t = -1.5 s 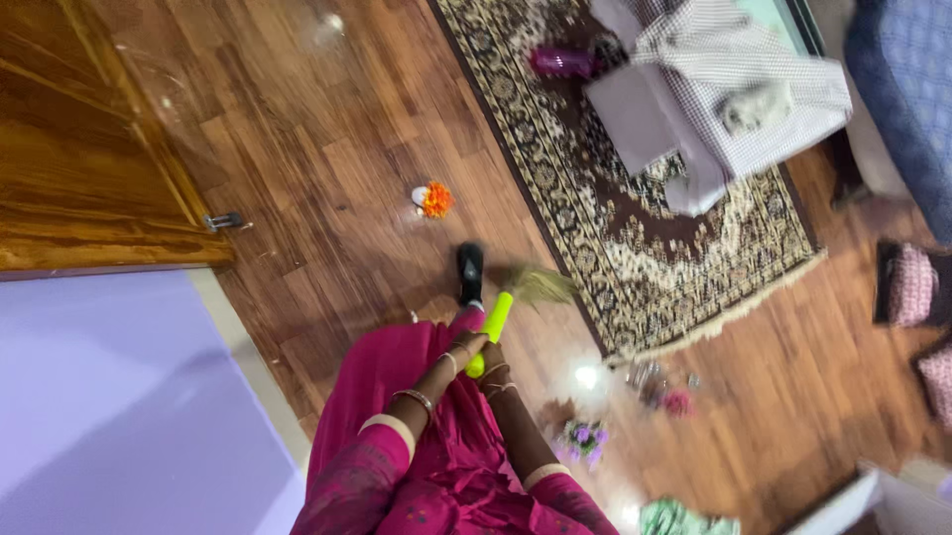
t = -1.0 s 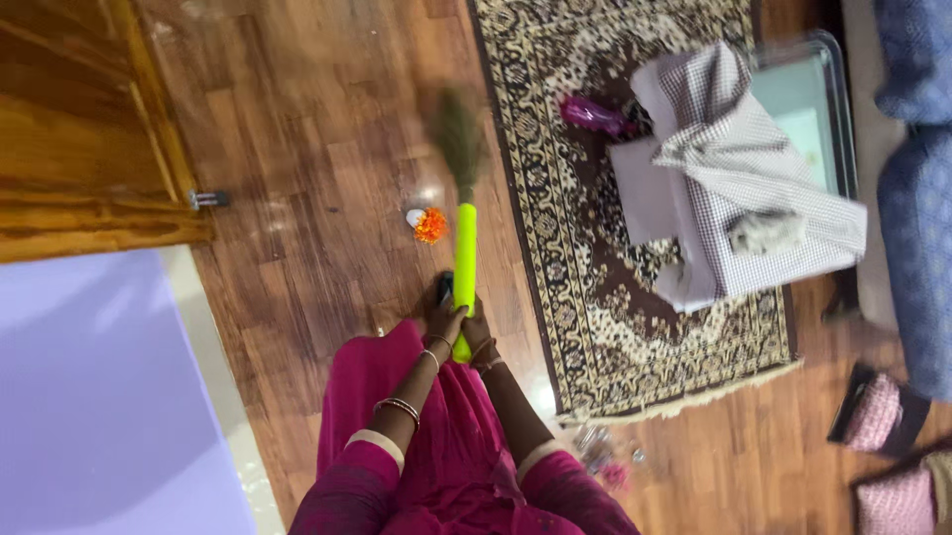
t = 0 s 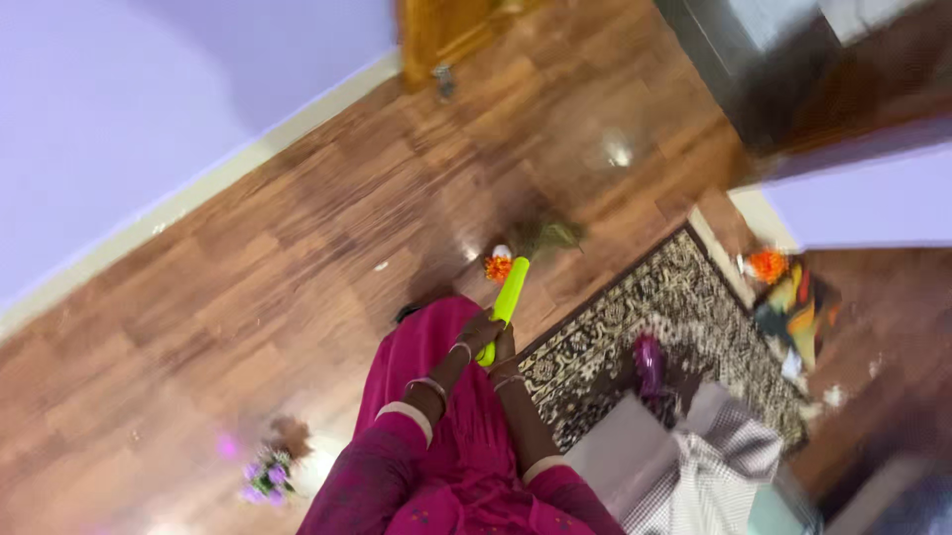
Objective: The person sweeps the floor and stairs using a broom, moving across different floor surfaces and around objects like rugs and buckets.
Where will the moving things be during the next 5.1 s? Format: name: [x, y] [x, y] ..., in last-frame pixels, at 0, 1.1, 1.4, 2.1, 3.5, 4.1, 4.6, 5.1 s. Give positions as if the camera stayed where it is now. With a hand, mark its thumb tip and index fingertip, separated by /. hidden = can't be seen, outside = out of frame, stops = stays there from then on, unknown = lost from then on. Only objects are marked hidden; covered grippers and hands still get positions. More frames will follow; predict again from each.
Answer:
grass broom with neon green handle: [519, 267] [443, 400] [549, 272] [461, 298] [417, 247] [522, 164] [370, 262] [586, 120]
left hand: [508, 318]/[498, 307] [506, 404]/[503, 404] [607, 314]/[591, 306] [545, 331]/[530, 328] [487, 267]/[474, 268] [541, 229]/[546, 231] [443, 278]/[429, 275] [626, 169]/[603, 169]
right hand: [504, 309]/[486, 308] [503, 420]/[489, 414] [595, 323]/[582, 317] [536, 339]/[516, 316] [480, 283]/[465, 276] [530, 239]/[536, 215] [442, 292]/[419, 277] [609, 174]/[602, 159]

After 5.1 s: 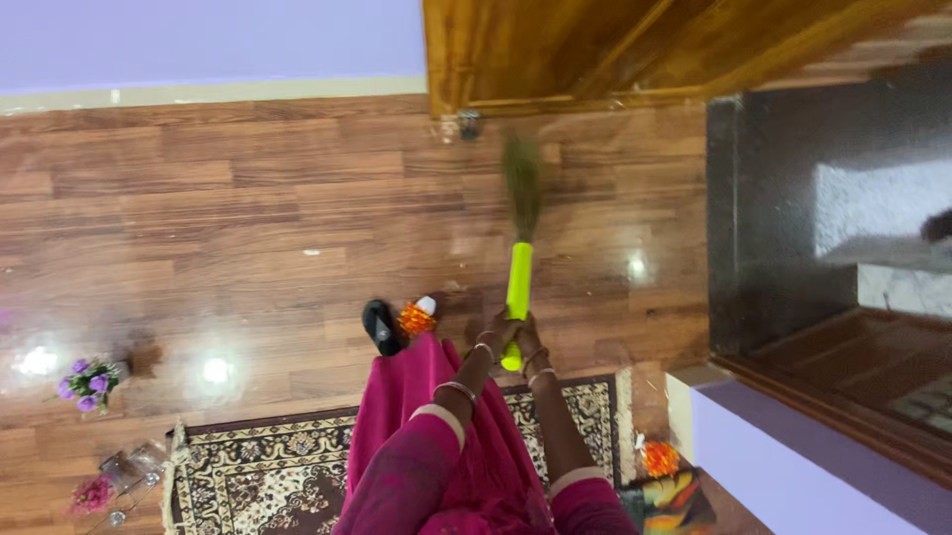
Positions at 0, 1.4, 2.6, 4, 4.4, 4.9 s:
grass broom with neon green handle: [522, 253] [639, 249] [598, 380] [622, 398] [655, 407] [705, 389]
left hand: [529, 319]/[516, 302] [612, 310]/[603, 297] [582, 449]/[580, 439] [668, 474]/[648, 458] [696, 472]/[675, 460] [729, 476]/[708, 458]
right hand: [508, 316]/[514, 296] [604, 308]/[616, 295] [566, 448]/[576, 432] [662, 485]/[663, 450] [683, 478]/[679, 451] [708, 474]/[712, 446]

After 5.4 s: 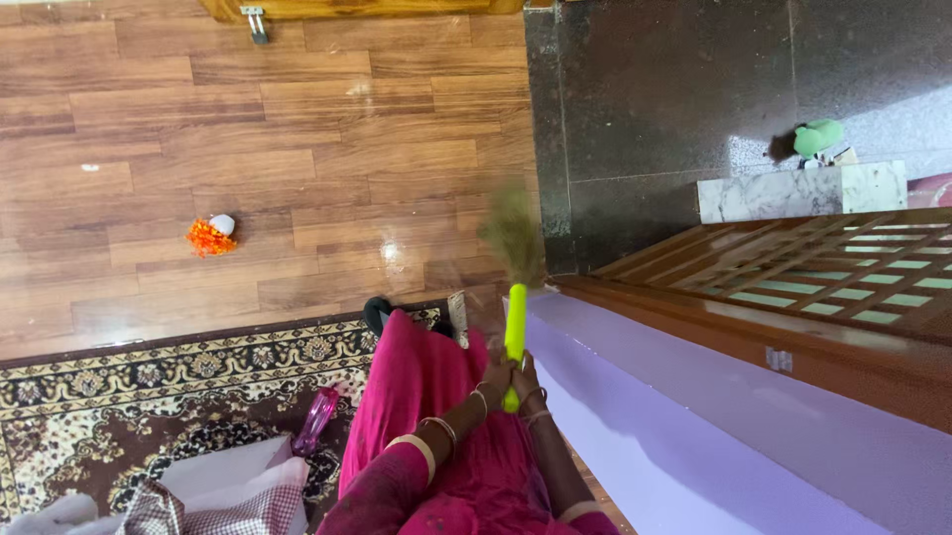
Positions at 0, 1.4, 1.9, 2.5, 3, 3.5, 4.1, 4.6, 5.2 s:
grass broom with neon green handle: [518, 293] [454, 96] [359, 102] [501, 64] [424, 57] [617, 37] [647, 17] outside [680, 46]
left hand: [518, 350]/[511, 340] [455, 195]/[442, 182] [405, 142]/[402, 139] [501, 146]/[498, 143] [462, 98]/[463, 108] [594, 86]/[589, 92] [626, 55]/[620, 59] outside/[642, 4] [639, 25]/[642, 41]
right hand: [507, 358]/[516, 341] [439, 189]/[457, 168] [392, 164]/[388, 155] [485, 139]/[489, 127] [463, 116]/[455, 102] [576, 77]/[591, 73] [610, 51]/[617, 53] outside [612, 26]/[617, 52]

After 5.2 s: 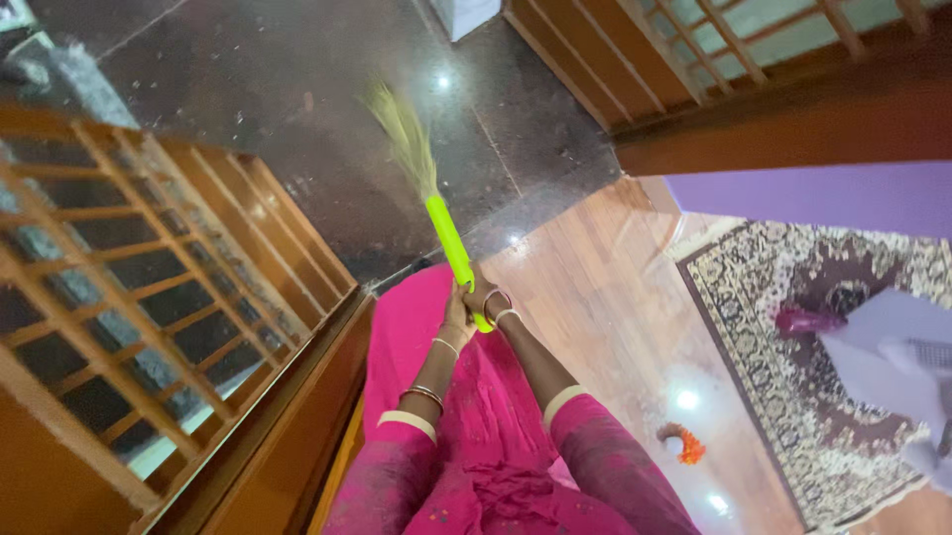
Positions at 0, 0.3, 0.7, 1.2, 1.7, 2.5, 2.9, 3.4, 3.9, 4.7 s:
grass broom with neon green handle: [436, 207] [483, 233] [627, 331] [560, 350] [492, 223] [573, 268] [524, 209] [631, 348] [531, 181] [525, 161]
left hand: [469, 276]/[467, 258] [522, 304]/[512, 290] [595, 423]/[592, 392] [528, 378]/[534, 378] [504, 310]/[500, 294] [542, 315]/[542, 317] [535, 300]/[522, 282] [593, 375]/[586, 370] [510, 238]/[515, 241] [518, 209]/[514, 214]
right hand: [465, 291]/[470, 264] [508, 310]/[507, 284] [574, 414]/[595, 394] [512, 369]/[526, 357] [485, 312]/[499, 287] [528, 318]/[538, 299] [524, 305]/[530, 281] [567, 365]/[581, 355] [504, 246]/[509, 233] [509, 213]/[508, 201]

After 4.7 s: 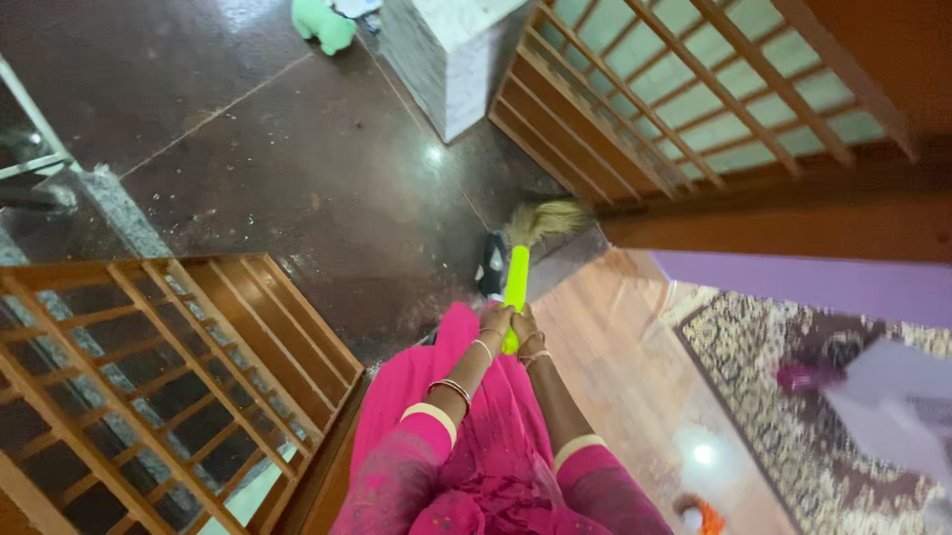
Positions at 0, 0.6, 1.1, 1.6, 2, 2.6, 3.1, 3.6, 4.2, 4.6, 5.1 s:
grass broom with neon green handle: [521, 256] [394, 180] [421, 154] [394, 180] [393, 229] [518, 318] [388, 114] [367, 215] [372, 241] [276, 85] [278, 150]
left hand: [517, 300]/[514, 304] [429, 237]/[423, 232] [445, 205]/[448, 205] [431, 224]/[426, 219] [479, 240]/[465, 250] [520, 253]/[523, 260] [434, 46]/[435, 56] [447, 143]/[439, 162] [402, 175]/[408, 186] [362, 91]/[356, 106] [334, 108]/[341, 120]
right hand: [509, 304]/[507, 292] [415, 248]/[412, 231] [433, 214]/[433, 199] [428, 235]/[425, 220] [479, 253]/[458, 241] [540, 257]/[532, 270] [437, 87]/[432, 95] [448, 158]/[428, 167] [414, 186]/[421, 193] [362, 107]/[331, 92] [352, 122]/[336, 123]

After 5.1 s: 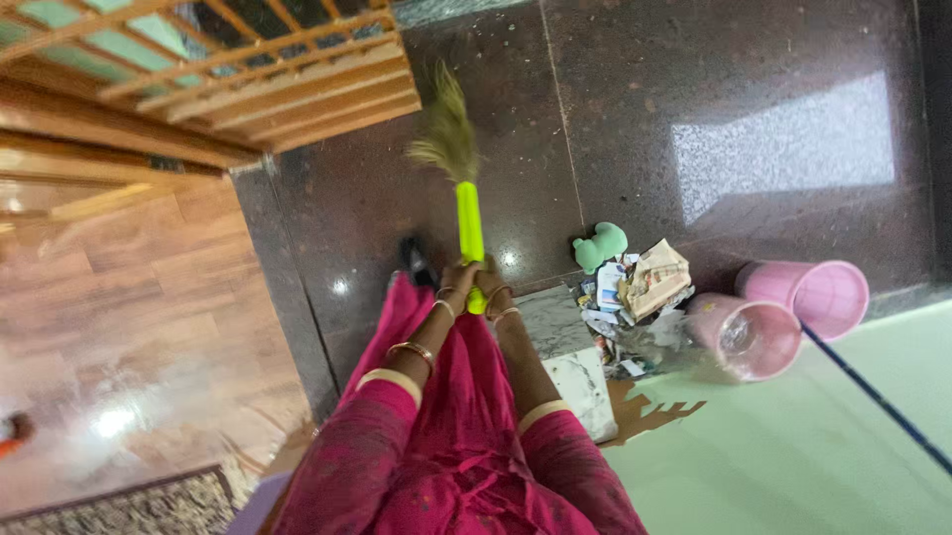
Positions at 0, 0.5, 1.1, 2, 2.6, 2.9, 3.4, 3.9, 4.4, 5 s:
grass broom with neon green handle: [466, 192] [500, 147] [552, 90] [520, 66] [763, 94] [722, 32] [736, 36] outside outside outside
left hand: [481, 259]/[475, 257] [484, 225]/[491, 214] [558, 148]/[549, 150] [553, 126]/[544, 134] [733, 131]/[733, 130] [692, 110]/[685, 106] [748, 104]/[731, 102] [798, 47]/[782, 56] [841, 24]/[815, 26] outside
right hand: [466, 269]/[475, 251] [477, 230]/[497, 210] [538, 166]/[547, 159] [541, 129]/[541, 115] [705, 138]/[716, 138] [673, 118]/[688, 105] [716, 115]/[703, 115] [772, 58]/[784, 55] [815, 26]/[803, 21] [827, 12]/outside

